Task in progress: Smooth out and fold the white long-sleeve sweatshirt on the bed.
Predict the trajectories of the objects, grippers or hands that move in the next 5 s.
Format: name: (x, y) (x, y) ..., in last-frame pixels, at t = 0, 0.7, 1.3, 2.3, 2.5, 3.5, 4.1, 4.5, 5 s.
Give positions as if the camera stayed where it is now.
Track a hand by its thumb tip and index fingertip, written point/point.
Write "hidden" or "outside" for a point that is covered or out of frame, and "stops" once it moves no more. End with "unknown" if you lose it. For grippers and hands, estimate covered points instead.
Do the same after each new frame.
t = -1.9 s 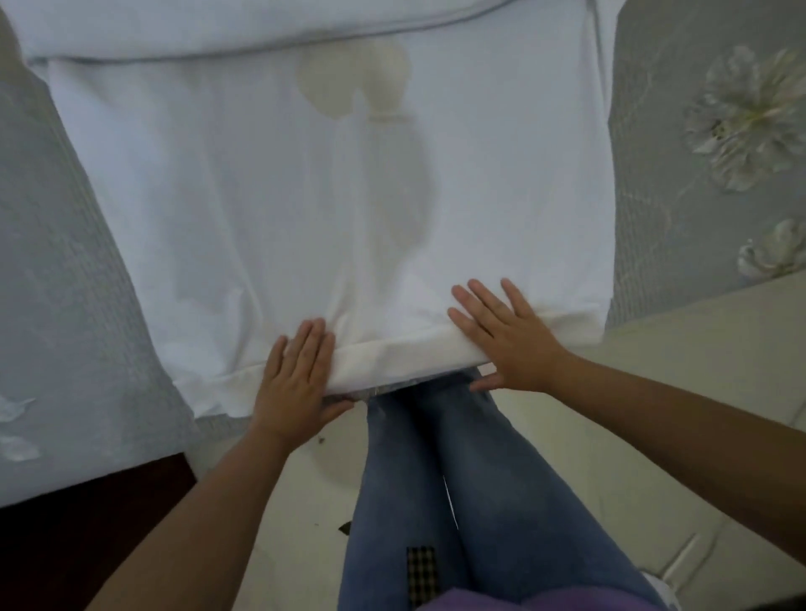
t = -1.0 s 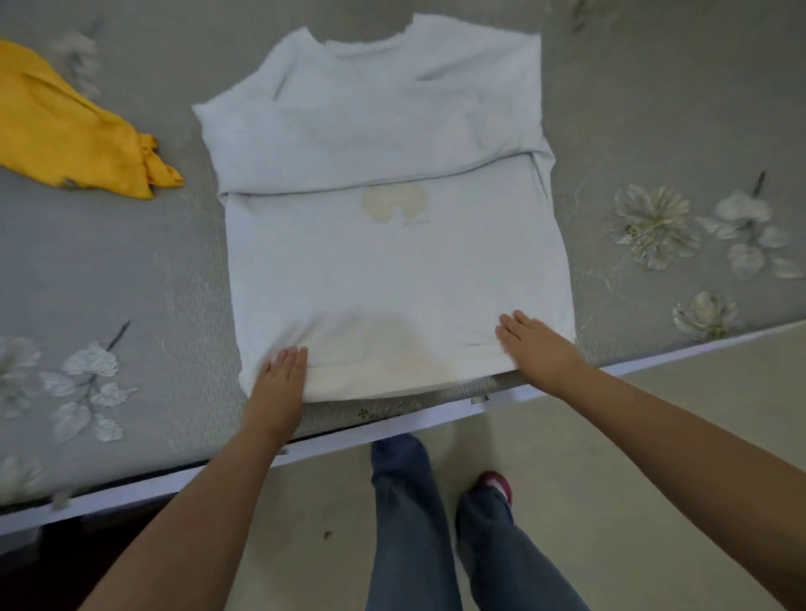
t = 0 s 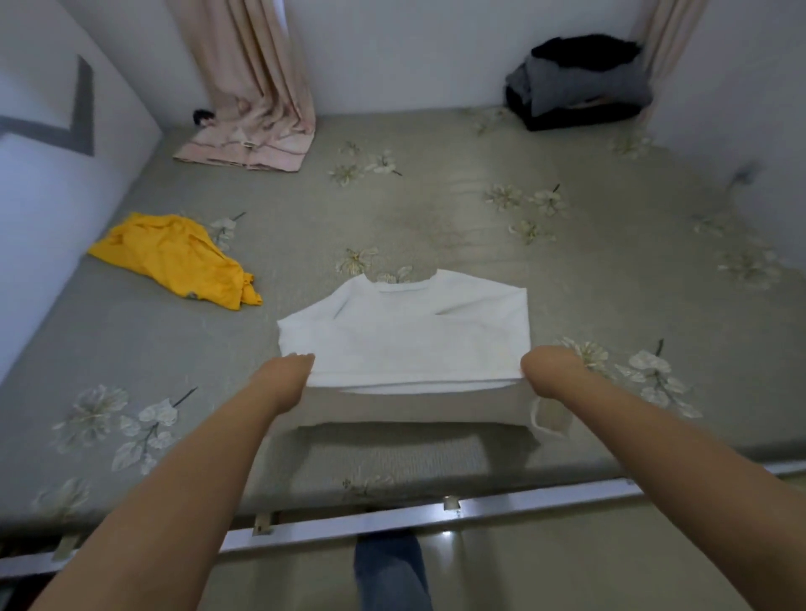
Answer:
white long-sleeve sweatshirt: (409, 353) (394, 310) (400, 329) (395, 325) (392, 323) (444, 339) (488, 318) (432, 323) (417, 335)
left hand: (297, 371)/(310, 341) (320, 263)/(325, 259) (366, 306)/(357, 307) (264, 373)/(266, 383) (272, 379)/(267, 372) (495, 306)/(520, 291) (523, 263)/(530, 254) (399, 291)/(405, 290) (332, 339)/(352, 327)
right hand: (539, 373)/(534, 370) (486, 251)/(485, 259) (458, 296)/(464, 287) (382, 362)/(398, 374) (396, 358)/(406, 357) (513, 359)/(520, 363) (598, 329)/(597, 320) (425, 378)/(426, 361) (344, 419)/(381, 399)

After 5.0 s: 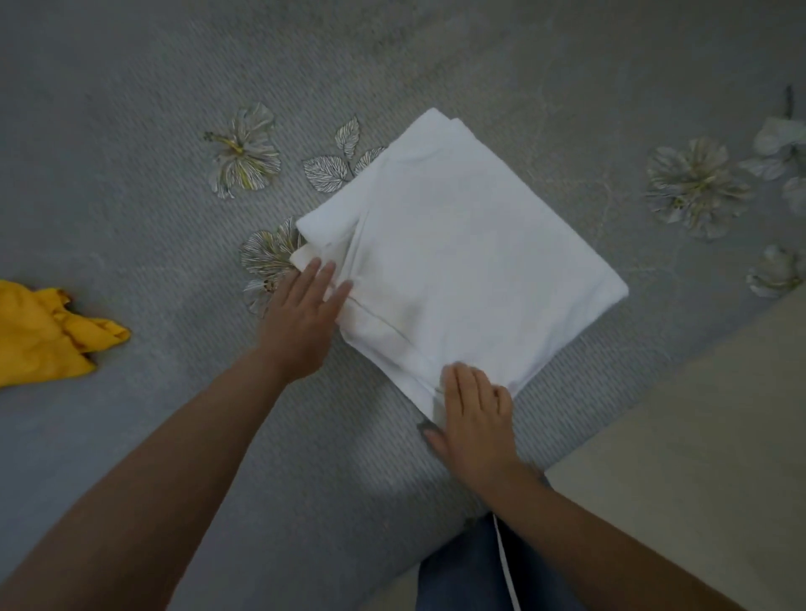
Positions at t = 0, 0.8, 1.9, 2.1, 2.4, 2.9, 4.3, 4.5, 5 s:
white long-sleeve sweatshirt: (453, 265) (450, 235) hidden hidden hidden hidden hidden hidden outside
left hand: (314, 344)/(332, 301) (386, 297)/(391, 286) unknown
right hand: (421, 460)/(451, 395) (476, 343)/(481, 289) unknown

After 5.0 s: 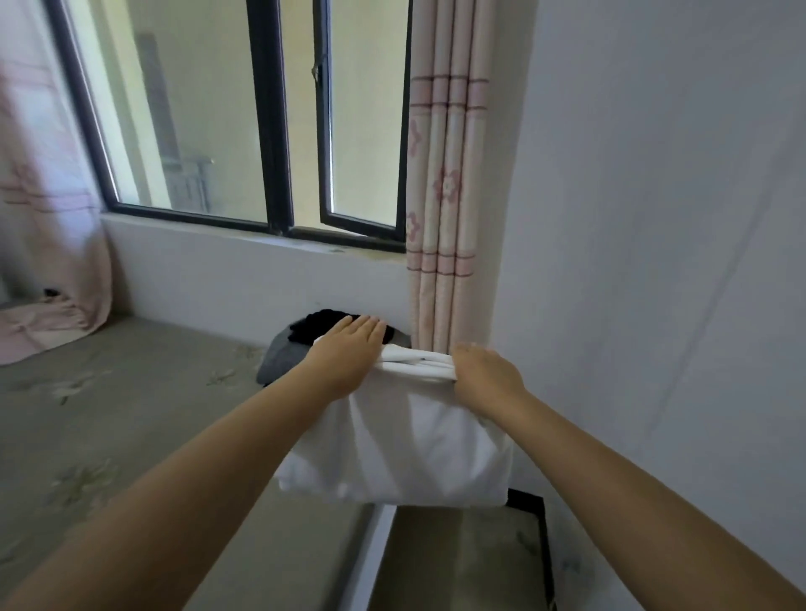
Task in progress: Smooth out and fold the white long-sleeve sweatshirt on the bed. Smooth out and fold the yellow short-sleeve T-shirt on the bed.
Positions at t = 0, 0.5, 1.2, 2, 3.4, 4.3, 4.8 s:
white long-sleeve sweatshirt: (403, 428) (358, 336) (338, 324) stops
left hand: (357, 345)/(382, 306) (332, 287)/(339, 269) (308, 346)/(320, 330) (292, 386)/(264, 382) unknown
right hand: (465, 368)/(456, 353) (389, 296)/(385, 297) (347, 356)/(347, 335) (297, 367)/(280, 357) unknown

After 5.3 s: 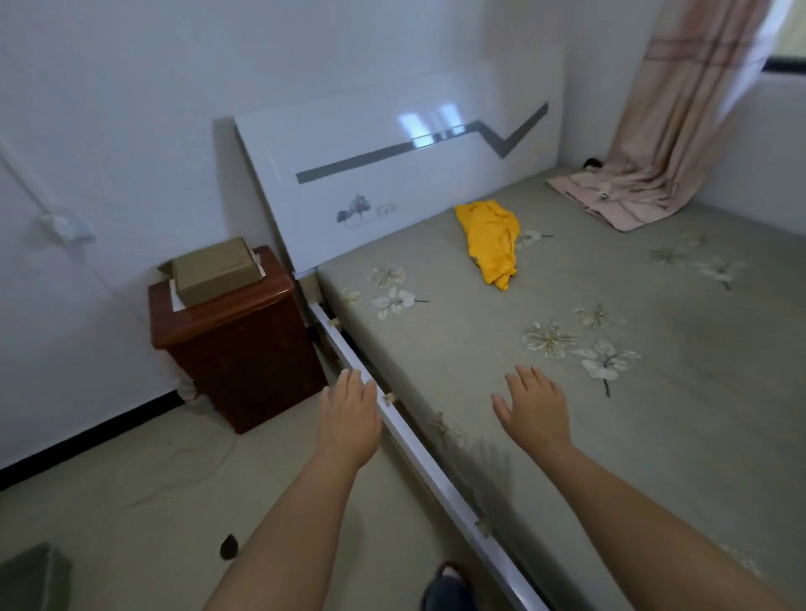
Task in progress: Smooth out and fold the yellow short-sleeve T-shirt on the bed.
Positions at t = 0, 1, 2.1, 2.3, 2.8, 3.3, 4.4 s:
yellow short-sleeve T-shirt: (490, 239) (490, 239) (487, 325) (494, 343) (493, 356) (560, 320) (530, 322)
left hand: (379, 405)/(371, 370) (435, 271)/(437, 267) (480, 326)/(493, 326) (520, 359)/(538, 361) (520, 354)/(523, 358) (582, 238)/(580, 246) (491, 117)/(485, 130)
right hand: (502, 431)/(514, 406) (482, 270)/(491, 270) (504, 429)/(503, 435) (513, 450)/(533, 455) (548, 451)/(546, 443) (651, 306)/(648, 313) (681, 170)/(683, 182)

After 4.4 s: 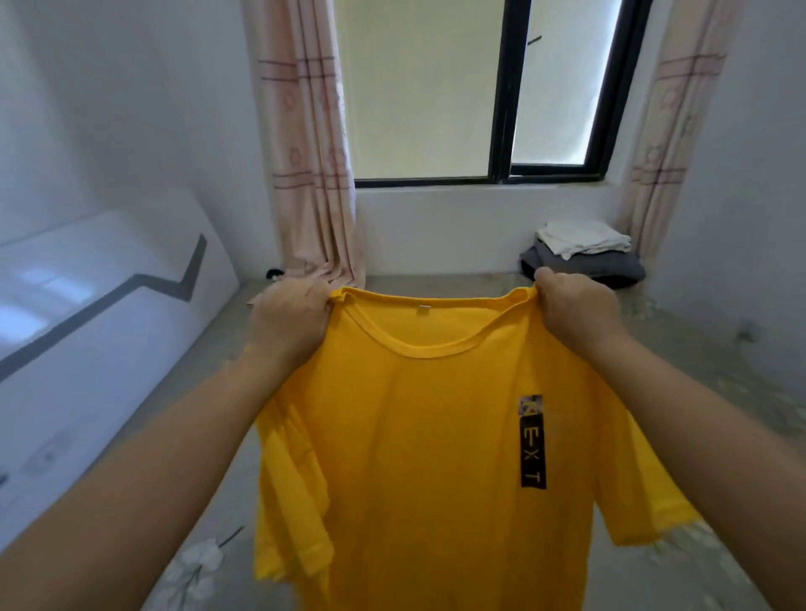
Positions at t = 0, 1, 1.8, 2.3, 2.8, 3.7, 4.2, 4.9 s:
yellow short-sleeve T-shirt: (441, 466) (407, 467) (414, 466) (430, 463) (433, 460) (429, 462) (429, 459) (425, 470)
left hand: (329, 295)/(315, 309) (352, 393)/(346, 401) (431, 452)/(420, 452) (432, 448)/(418, 445) (433, 450)/(419, 445) (433, 449)/(419, 445) (432, 448)/(420, 441) (432, 451)/(419, 450)
right hand: (552, 291)/(554, 299) (456, 397)/(455, 400) (492, 450)/(500, 449) (506, 435)/(524, 442) (507, 452)/(533, 445) (468, 461)/(466, 453) (486, 470)/(482, 464) (477, 408)/(477, 410)

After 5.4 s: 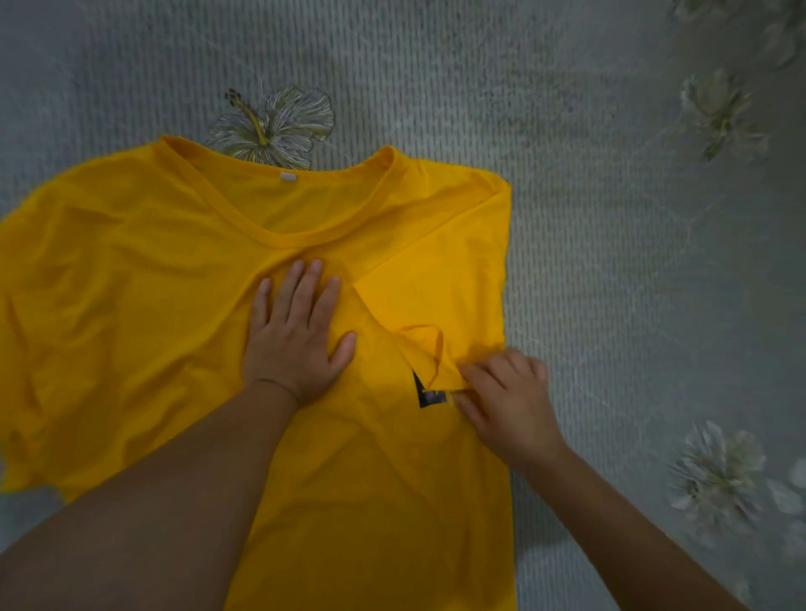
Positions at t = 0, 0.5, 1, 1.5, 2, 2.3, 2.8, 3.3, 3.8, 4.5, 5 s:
yellow short-sleeve T-shirt: (321, 435) (325, 471) (297, 478) (263, 493) (259, 485) (229, 509) (280, 500) (302, 458) (296, 483) (282, 505) (274, 555)
left hand: (352, 332)/(326, 288) (350, 324)/(328, 261) outside outside outside outside (103, 400)/(77, 343) (177, 505)/(192, 439) outside outside outside
right hand: (455, 393)/(464, 375) (430, 431)/(449, 400) (207, 426)/(219, 368) (196, 426)/(232, 374) (196, 420)/(232, 366) (198, 421)/(232, 367) (303, 448)/(325, 411) (436, 570)/(445, 530) outside (413, 600)/(386, 554) outside

